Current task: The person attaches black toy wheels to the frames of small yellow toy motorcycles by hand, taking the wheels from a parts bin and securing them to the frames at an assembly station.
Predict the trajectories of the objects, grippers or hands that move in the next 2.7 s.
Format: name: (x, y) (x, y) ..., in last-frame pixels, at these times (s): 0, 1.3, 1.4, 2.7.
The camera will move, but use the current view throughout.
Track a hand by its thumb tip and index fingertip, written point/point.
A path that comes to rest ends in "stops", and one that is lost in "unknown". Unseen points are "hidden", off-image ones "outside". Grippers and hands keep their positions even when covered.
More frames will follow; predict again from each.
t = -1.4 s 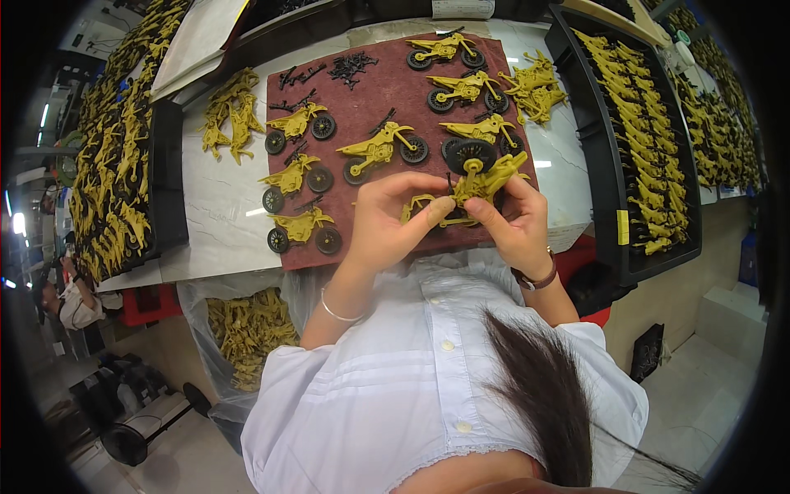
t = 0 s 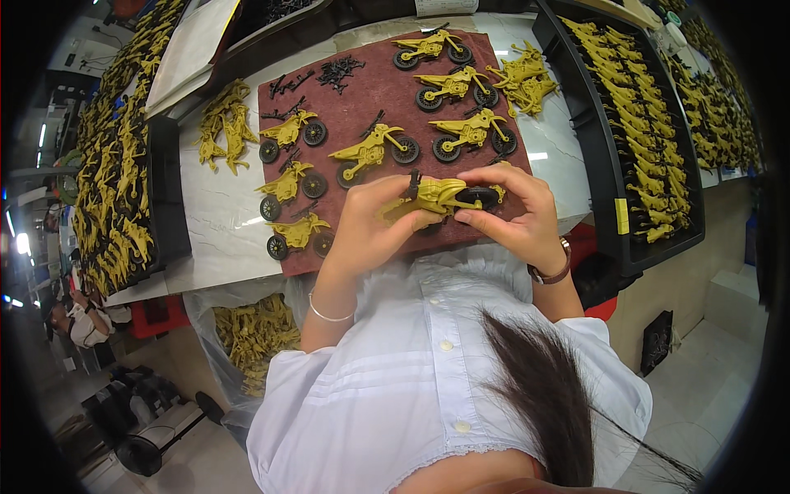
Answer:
yellow toy motorcycle with fairing: (444, 195) (361, 104) stops
yellow toy motorcycle frame with black wheels: (413, 217) (413, 217) (413, 217) (386, 205)
yellow plastic motorcycle fairing: hidden (544, 129) (545, 129) (411, 181)
left hand: (424, 216)/(429, 194) (360, 206)/(350, 196) (359, 208)/(349, 198) (347, 182)/(372, 182)
right hand: (460, 217)/(465, 180) (549, 141)/(556, 131) (546, 141)/(556, 133) (437, 199)/(429, 179)

